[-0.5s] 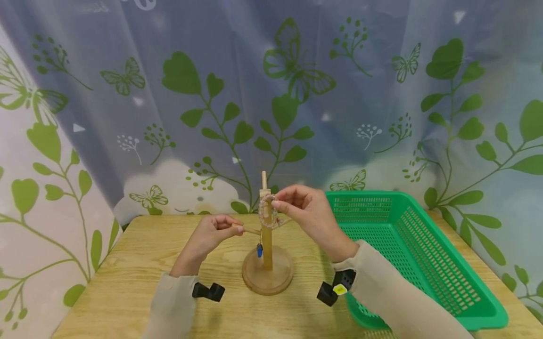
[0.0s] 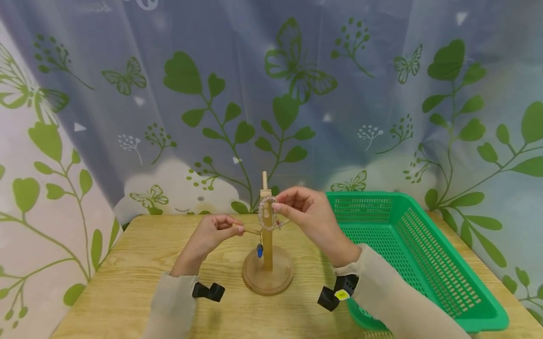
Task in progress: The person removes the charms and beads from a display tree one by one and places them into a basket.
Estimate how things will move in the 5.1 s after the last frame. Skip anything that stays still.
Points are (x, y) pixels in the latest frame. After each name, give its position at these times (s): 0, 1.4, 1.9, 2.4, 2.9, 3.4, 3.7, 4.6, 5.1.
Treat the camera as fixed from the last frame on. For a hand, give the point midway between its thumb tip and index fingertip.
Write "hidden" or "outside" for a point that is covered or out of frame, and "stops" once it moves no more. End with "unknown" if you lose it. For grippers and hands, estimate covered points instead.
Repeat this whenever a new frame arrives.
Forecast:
pale beaded bracelet: (270, 214) (271, 223) (284, 221) (307, 218) (329, 219) (351, 218) (354, 222) (356, 233) (350, 240)
left hand: (246, 225) (245, 225) (245, 226) (245, 225) (246, 225) (246, 224) (247, 222) (255, 192) (256, 182)
right hand: (274, 203) (276, 210) (291, 209) (312, 207) (332, 209) (351, 208) (353, 212) (355, 222) (349, 227)

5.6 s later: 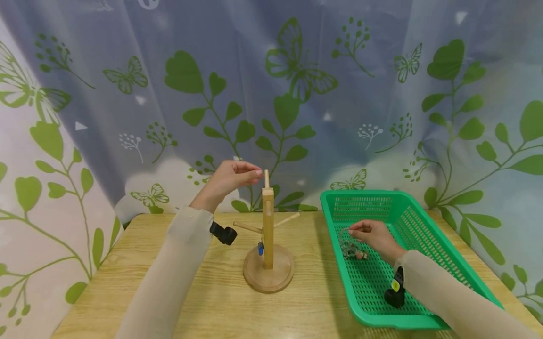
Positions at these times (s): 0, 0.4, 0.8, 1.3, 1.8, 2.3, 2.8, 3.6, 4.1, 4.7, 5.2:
wooden display tree: (268, 240) (268, 240) (269, 241) (268, 240) (265, 238) (258, 233) (252, 232) (246, 232) (242, 235) stops
blue charm keychain: (260, 248) (260, 248) (260, 248) (260, 246) (258, 244) (253, 242) (248, 242) (244, 242) (242, 246) stops
left hand: (263, 173) (272, 172) (272, 173) (271, 173) (262, 171) (248, 170) (235, 173) (226, 176) (221, 180) (217, 185) (218, 185)
right hand: (345, 228) (347, 228) (347, 228) (347, 227) (345, 223) (342, 216) (334, 213) (296, 243) (270, 265) (260, 268) (259, 262)

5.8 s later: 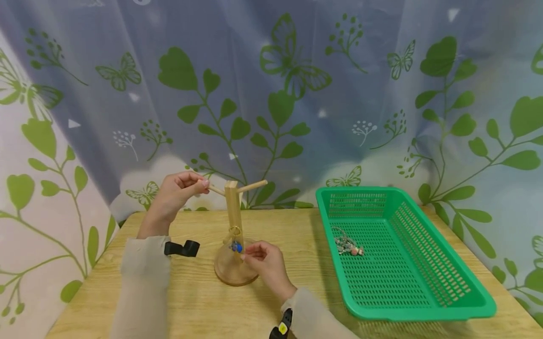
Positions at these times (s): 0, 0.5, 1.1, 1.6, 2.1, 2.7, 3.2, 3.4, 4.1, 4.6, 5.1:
right hand: (245, 249) (241, 246) (244, 247) (242, 246) (237, 246) (238, 246) (239, 245) (239, 245) (236, 245) stops

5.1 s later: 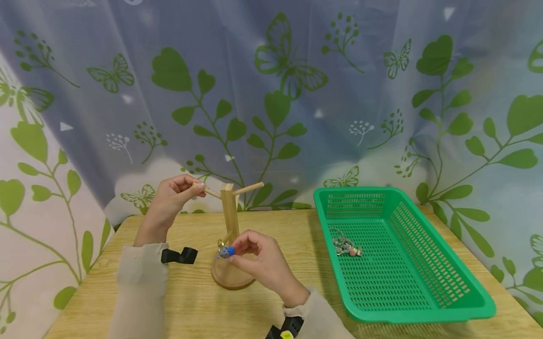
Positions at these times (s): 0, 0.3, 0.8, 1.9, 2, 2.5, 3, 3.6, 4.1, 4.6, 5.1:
blue charm keychain: (226, 251) (229, 255) (241, 259) (300, 250) (305, 248) (326, 234) (339, 223) (349, 211) (356, 206) (360, 205) (359, 215)
right hand: (231, 249) (233, 251) (246, 255) (302, 248) (306, 246) (326, 234) (337, 224) (347, 212) (353, 208) (357, 206) (356, 217)

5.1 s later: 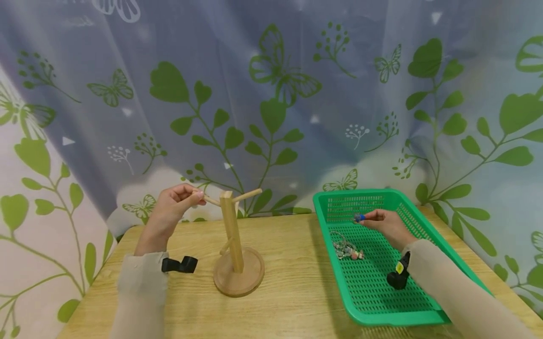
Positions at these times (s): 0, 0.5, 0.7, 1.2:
blue charm keychain: (359, 218) (354, 235) (349, 241) (348, 246)
right hand: (356, 219) (352, 232) (349, 237) (349, 231)

